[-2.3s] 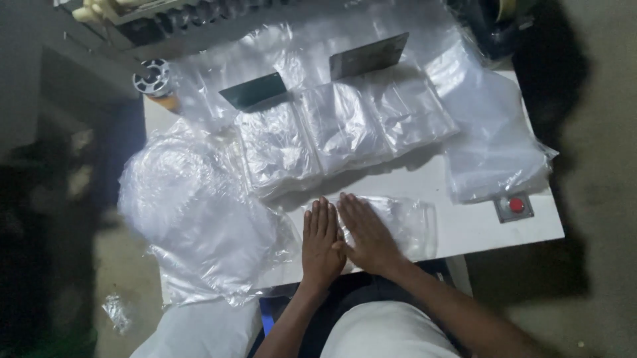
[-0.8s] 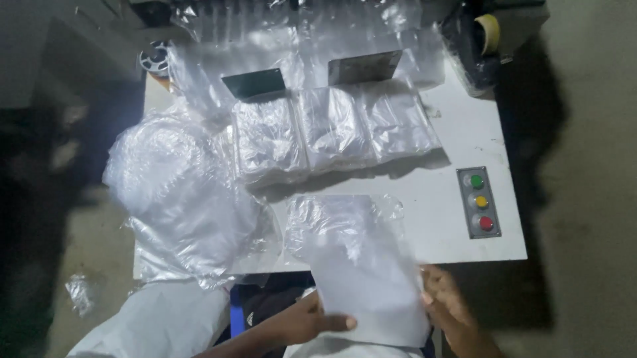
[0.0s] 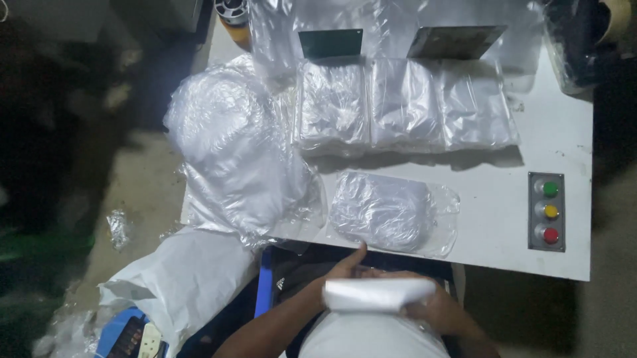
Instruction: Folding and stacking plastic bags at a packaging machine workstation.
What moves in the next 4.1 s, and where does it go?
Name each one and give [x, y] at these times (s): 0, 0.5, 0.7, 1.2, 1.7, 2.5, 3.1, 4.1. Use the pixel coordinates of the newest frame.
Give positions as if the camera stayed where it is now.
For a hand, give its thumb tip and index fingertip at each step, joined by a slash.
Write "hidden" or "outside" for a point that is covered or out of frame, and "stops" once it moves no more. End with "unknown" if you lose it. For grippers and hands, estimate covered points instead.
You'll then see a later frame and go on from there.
bundle of translucent plastic bags: [380, 294] [391, 234] [382, 207] [395, 206] [389, 213] [403, 239] [515, 243] [413, 239]
single clear plastic bag: hidden hidden hidden hidden hidden [257, 193] [403, 220] [395, 204]
left hand: [360, 243]/[401, 279] [362, 229]/[361, 214] [358, 215]/[338, 180] [373, 203]/[370, 175] [372, 206]/[344, 170] [251, 189]/[253, 191] [373, 206]/[399, 209] [378, 215]/[376, 199]
right hand: [404, 315]/[390, 276] [406, 251]/[406, 222] [391, 231]/[425, 206] [391, 206]/[421, 182] [394, 216]/[401, 202] [408, 246]/[402, 222] [522, 249]/[526, 240] [418, 250]/[412, 231]

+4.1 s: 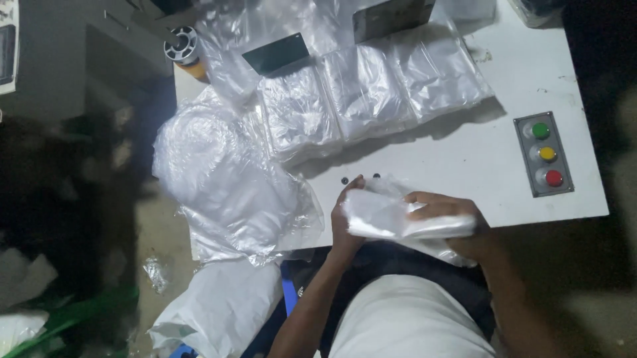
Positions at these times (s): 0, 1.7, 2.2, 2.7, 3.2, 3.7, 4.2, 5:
bundle of translucent plastic bags: [408, 221] [430, 181] [401, 213] [411, 232] [408, 237] [355, 188] [363, 175] [432, 199]
left hand: [369, 206]/[362, 191] [397, 200]/[395, 169] [387, 233]/[385, 220] [397, 201]/[384, 186] [395, 208]/[388, 205] [355, 209]/[352, 201] [376, 194]/[369, 188] [430, 238]/[435, 228]
right hand: [414, 231]/[404, 213] [366, 203]/[374, 161] [404, 224]/[397, 210] [413, 196]/[414, 185] [408, 204]/[413, 214] outside [572, 9]/[571, 19] [423, 186]/[424, 191]

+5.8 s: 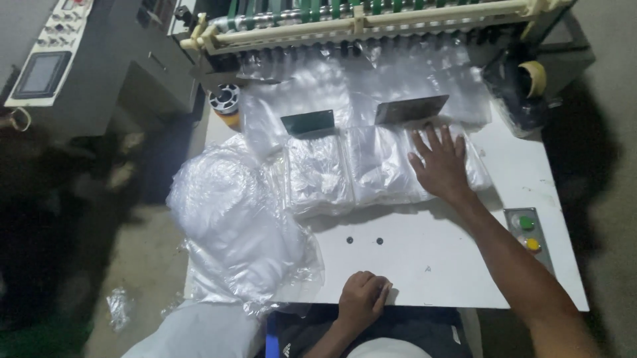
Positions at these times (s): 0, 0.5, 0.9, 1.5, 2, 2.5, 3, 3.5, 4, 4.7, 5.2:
bundle of translucent plastic bags: [294, 99] [294, 99] [294, 99] [294, 99] [296, 102] [250, 100] [220, 160] [395, 198] [391, 259] [381, 274] [395, 279]
bundle of translucent plastic bags: [418, 85] [418, 85] [418, 85] [418, 85] [420, 92] [444, 92] [516, 158] [506, 182] stops
left hand: [386, 284]/[383, 284] [254, 176]/[258, 169] [243, 131]/[269, 150] [236, 119]/[259, 137] [244, 107]/[241, 123] [273, 113]/[267, 120] [226, 210]/[205, 194] [376, 240]/[368, 221] [355, 279]/[356, 277] [360, 268]/[363, 256] [281, 252]/[272, 252]
right hand: [411, 155]/[415, 132] [536, 144]/[521, 143] [516, 178]/[504, 177] [514, 146]/[517, 143] [474, 83]/[481, 96] [471, 101]/[487, 98] [488, 223]/[493, 180] [410, 225]/[414, 216] [420, 298]/[448, 274] [389, 296]/[383, 279] [399, 301]/[398, 272]

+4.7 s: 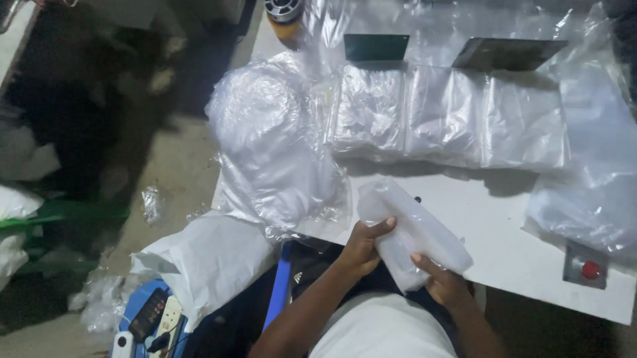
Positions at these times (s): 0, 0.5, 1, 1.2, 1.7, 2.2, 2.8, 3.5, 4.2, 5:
bundle of translucent plastic bags: [413, 234] [421, 242] [447, 239] [546, 240] [455, 248] [444, 244] [458, 249] [450, 205] [411, 219] [429, 220]
single clear plastic bag: hidden [305, 190] [343, 194] [398, 214] [398, 213] [407, 225] [423, 219] hidden hidden hidden
left hand: [397, 222]/[401, 211] [314, 187]/[304, 185] [349, 200]/[354, 191] [393, 195]/[426, 194] [375, 206]/[376, 206] [391, 222]/[390, 224] [404, 227]/[403, 221] [460, 248]/[464, 236] [416, 216]/[422, 195] [399, 209]/[402, 184]
right hand: [415, 256]/[412, 239] [422, 264]/[429, 236] [457, 247]/[470, 243] [530, 263]/[546, 247] [457, 280]/[462, 236] [468, 261]/[466, 245] [479, 243]/[485, 220] [458, 219]/[458, 213] [440, 217]/[439, 197] [409, 223]/[435, 186]

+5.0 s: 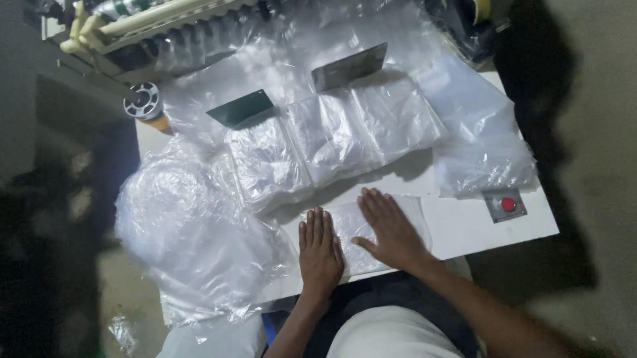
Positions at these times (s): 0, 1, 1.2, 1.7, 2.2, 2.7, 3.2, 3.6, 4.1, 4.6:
bundle of translucent plastic bags: [478, 129] [511, 169] [430, 323] [391, 357] [376, 319] [360, 250] [366, 241] [368, 245] [368, 259] [383, 259]
left hand: [335, 238]/[327, 214] [410, 264]/[346, 228] [421, 337]/[413, 325] [355, 353]/[360, 357] [337, 282]/[384, 303] [329, 263]/[319, 251] [347, 249]/[334, 221] [337, 248]/[309, 223] [317, 266]/[313, 252] [200, 289]/[202, 291]
right hand: [351, 245]/[356, 202] [510, 216]/[498, 203] [448, 352]/[457, 323] outside/[360, 340] [390, 334]/[378, 303] [385, 274]/[374, 247] [328, 259]/[327, 224] [382, 240]/[386, 232] [381, 273]/[380, 248] [385, 272]/[374, 249]

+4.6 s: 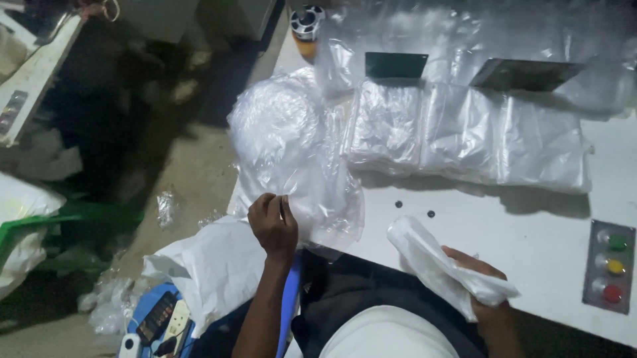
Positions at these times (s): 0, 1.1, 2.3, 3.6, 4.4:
bundle of translucent plastic bags: [448, 266] [488, 277] [438, 292] [478, 225] [469, 241]
single clear plastic bag: [294, 199] [410, 236] [449, 244] hidden hidden
left hand: [284, 198]/[284, 200] [393, 207]/[396, 216] [413, 235]/[410, 234] [477, 320]/[494, 322] [434, 242]/[445, 214]
right hand: [450, 278]/[446, 253] [497, 291]/[508, 264] [446, 291]/[438, 271] [511, 243]/[472, 224] [411, 228]/[433, 196]

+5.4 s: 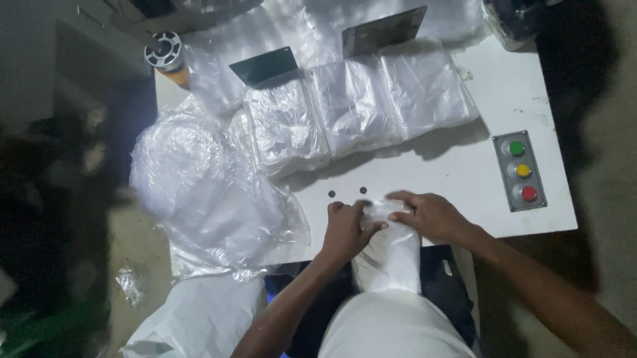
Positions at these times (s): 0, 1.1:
bundle of translucent plastic bags: [388, 244] [344, 195]
left hand: [382, 221]/[369, 203] [348, 223]/[344, 211]
right hand: [389, 213]/[390, 197] outside

